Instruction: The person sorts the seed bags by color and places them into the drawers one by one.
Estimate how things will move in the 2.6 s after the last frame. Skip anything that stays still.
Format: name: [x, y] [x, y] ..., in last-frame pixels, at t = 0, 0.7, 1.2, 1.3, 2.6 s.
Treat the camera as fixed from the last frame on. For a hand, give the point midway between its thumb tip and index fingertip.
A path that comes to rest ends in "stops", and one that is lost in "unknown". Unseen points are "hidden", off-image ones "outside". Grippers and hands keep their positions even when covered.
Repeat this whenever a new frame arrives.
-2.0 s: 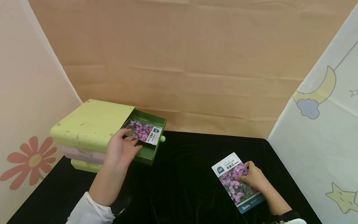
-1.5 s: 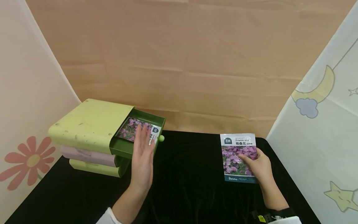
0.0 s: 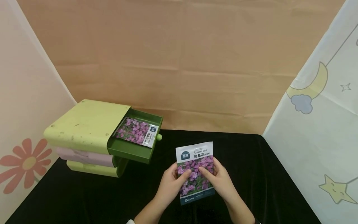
pink flower seed packet: [196, 172] [194, 173] [173, 159] [164, 152] [138, 125]
left hand: [193, 167] [191, 167] [163, 152] [152, 145] [126, 131]
right hand: [204, 162] [203, 162] [207, 158] [206, 156] [160, 138]

